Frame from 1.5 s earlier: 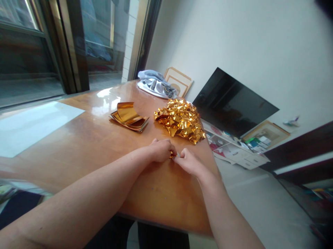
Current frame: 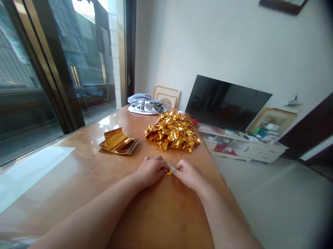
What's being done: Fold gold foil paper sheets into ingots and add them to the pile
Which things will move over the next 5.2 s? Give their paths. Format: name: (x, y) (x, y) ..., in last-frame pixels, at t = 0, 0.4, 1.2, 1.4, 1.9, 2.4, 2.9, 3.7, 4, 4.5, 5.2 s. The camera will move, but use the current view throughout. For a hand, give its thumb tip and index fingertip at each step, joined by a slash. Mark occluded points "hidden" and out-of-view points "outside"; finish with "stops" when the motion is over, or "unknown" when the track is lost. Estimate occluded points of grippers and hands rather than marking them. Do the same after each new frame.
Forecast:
folded gold foil paper: (170, 170) (169, 170) (165, 169) (164, 169) (166, 168) (169, 161) (172, 162) outside hidden hidden hidden
left hand: (166, 171)/(169, 172) (166, 171)/(165, 167) (161, 156)/(157, 159) (163, 155)/(157, 160) (167, 158)/(162, 158) (167, 153)/(163, 153) (169, 151)/(168, 155) unknown
right hand: (174, 172)/(178, 172) (177, 173)/(177, 173) (174, 168)/(176, 174) (174, 169)/(177, 174) (174, 170)/(177, 174) (170, 163)/(167, 163) (174, 165)/(170, 162) outside unknown

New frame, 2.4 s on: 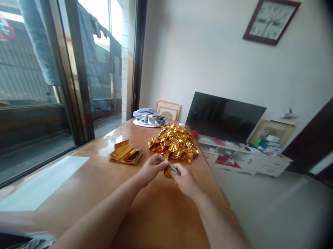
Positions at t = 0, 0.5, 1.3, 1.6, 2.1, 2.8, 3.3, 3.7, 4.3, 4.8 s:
folded gold foil paper: (170, 170) (171, 169) outside outside outside hidden hidden hidden hidden hidden
left hand: (168, 162)/(165, 163) (170, 160)/(168, 164) outside outside unknown
right hand: (170, 171)/(168, 171) (173, 171)/(171, 169) outside outside unknown

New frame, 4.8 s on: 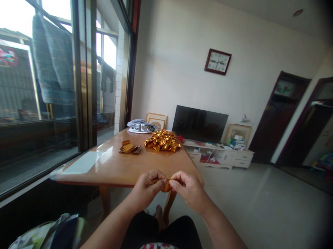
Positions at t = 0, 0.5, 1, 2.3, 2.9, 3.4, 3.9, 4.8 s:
folded gold foil paper: (166, 186) (168, 184) (166, 185) (169, 186) (172, 183) (173, 185) (172, 185) (173, 189)
left hand: (167, 181)/(166, 186) (166, 179)/(164, 184) (166, 181)/(165, 185) (164, 182)/(166, 183) (161, 172)/(166, 177) (166, 175)/(167, 185) (164, 175)/(164, 187) (168, 178)/(168, 186)
right hand: (172, 182)/(171, 185) (176, 178)/(176, 182) (172, 181)/(172, 179) (178, 182)/(178, 188) (179, 180)/(181, 186) (182, 181)/(178, 184) (185, 180)/(180, 176) (173, 182)/(175, 187)

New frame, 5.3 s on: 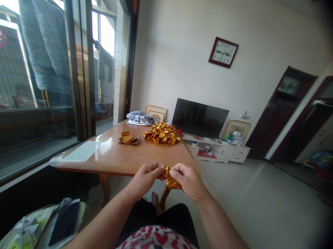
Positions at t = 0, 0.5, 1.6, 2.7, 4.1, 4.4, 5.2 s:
folded gold foil paper: (171, 179) (169, 176) (169, 179) (169, 175) (168, 178) (168, 181) (164, 174)
left hand: (166, 167)/(166, 174) (167, 168)/(166, 171) (168, 168)/(166, 173) (169, 169)/(165, 171) (163, 163)/(166, 168) (166, 169)/(167, 172) (158, 161)/(158, 167)

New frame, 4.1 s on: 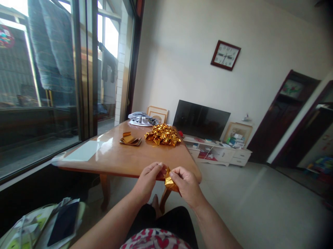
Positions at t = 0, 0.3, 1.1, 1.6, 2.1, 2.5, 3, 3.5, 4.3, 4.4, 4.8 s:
folded gold foil paper: (170, 181) (170, 183) (165, 175) (166, 176) (166, 183) (165, 174) (169, 172) (169, 176) (170, 182) (169, 178) (164, 174)
left hand: (164, 165)/(167, 170) (168, 171)/(169, 174) (160, 163)/(159, 169) (166, 169)/(164, 174) (169, 178)/(166, 178) (168, 167)/(166, 175) (169, 169)/(167, 174) (170, 170)/(168, 176) (173, 173)/(171, 180) (170, 171)/(168, 178) (163, 167)/(163, 172)
right hand: (172, 173)/(172, 178) (172, 174)/(172, 179) (173, 174)/(173, 180) (175, 172)/(175, 178) (173, 176)/(176, 183) (180, 166)/(179, 170) (175, 169)/(173, 169) (173, 168)/(173, 170) (175, 169)/(175, 177) (176, 168)/(173, 173) (179, 167)/(176, 170)

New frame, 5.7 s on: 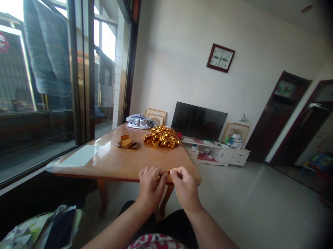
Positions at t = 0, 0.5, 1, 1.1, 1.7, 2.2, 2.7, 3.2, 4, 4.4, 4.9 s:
folded gold foil paper: (167, 174) (168, 177) (165, 177) (165, 177) (167, 177) (167, 176) (165, 179) (165, 184) (166, 184) (166, 180) (166, 180)
right hand: (172, 171)/(171, 174) (173, 171)/(174, 174) (172, 172)/(174, 182) (173, 172)/(174, 179) (170, 172)/(171, 174) (172, 172)/(172, 174) (170, 173)/(168, 174) (169, 175)/(172, 171) (169, 177)/(169, 179) (170, 179)/(170, 182) (171, 179)/(170, 183)

